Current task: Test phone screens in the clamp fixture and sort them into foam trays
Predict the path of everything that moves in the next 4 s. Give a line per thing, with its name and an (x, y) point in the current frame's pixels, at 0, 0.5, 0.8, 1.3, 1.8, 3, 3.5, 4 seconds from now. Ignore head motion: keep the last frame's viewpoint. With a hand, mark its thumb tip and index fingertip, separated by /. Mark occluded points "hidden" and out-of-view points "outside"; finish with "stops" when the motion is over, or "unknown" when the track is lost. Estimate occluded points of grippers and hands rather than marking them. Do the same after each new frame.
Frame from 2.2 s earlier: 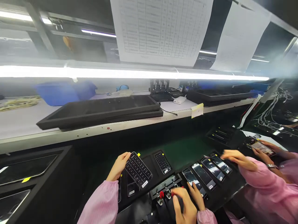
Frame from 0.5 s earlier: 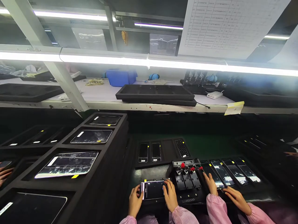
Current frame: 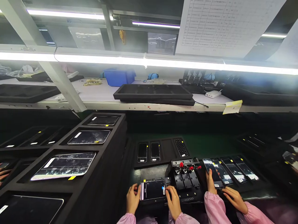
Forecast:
black phone screen with yellow tab: (153, 190) (158, 189) (163, 187) (165, 187) stops
left hand: (141, 186)/(140, 184) (148, 179)/(149, 176) (156, 181)/(155, 175) (157, 179)/(158, 174) (161, 179)/(161, 180) (158, 188)/(158, 176) (158, 180)/(157, 173) (155, 171)/(156, 171)
right hand: (227, 193)/(220, 188) (229, 190)/(221, 189) (225, 189)/(220, 189) (226, 184)/(226, 190) (222, 184)/(222, 191) (181, 184)/(181, 177) (213, 178)/(209, 177) (198, 150)/(194, 150)

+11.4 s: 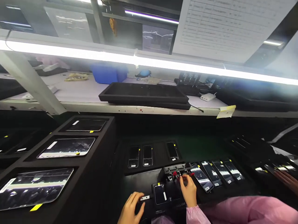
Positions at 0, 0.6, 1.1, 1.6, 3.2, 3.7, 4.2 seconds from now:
black phone screen with yellow tab: (160, 194) (162, 193) (170, 190) stops
black four-slot foam tray with phones: (154, 154) (154, 154) (154, 154) (154, 154) (161, 146) (158, 125) (152, 91)
left hand: (143, 203)/(145, 198) (152, 199)/(156, 192) (158, 195)/(163, 187) (158, 196)/(164, 186) unknown
right hand: (180, 177)/(182, 178) (182, 175)/(185, 178) (193, 177)/(192, 179) (189, 183)/(188, 180) (198, 142)/(201, 143) unknown

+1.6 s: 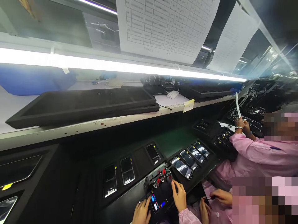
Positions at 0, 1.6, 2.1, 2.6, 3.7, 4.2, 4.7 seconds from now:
black four-slot foam tray with phones: (134, 169) (139, 158) (127, 138) (107, 102) (95, 103) stops
right hand: (173, 183)/(172, 180) (173, 140)/(176, 140) unknown

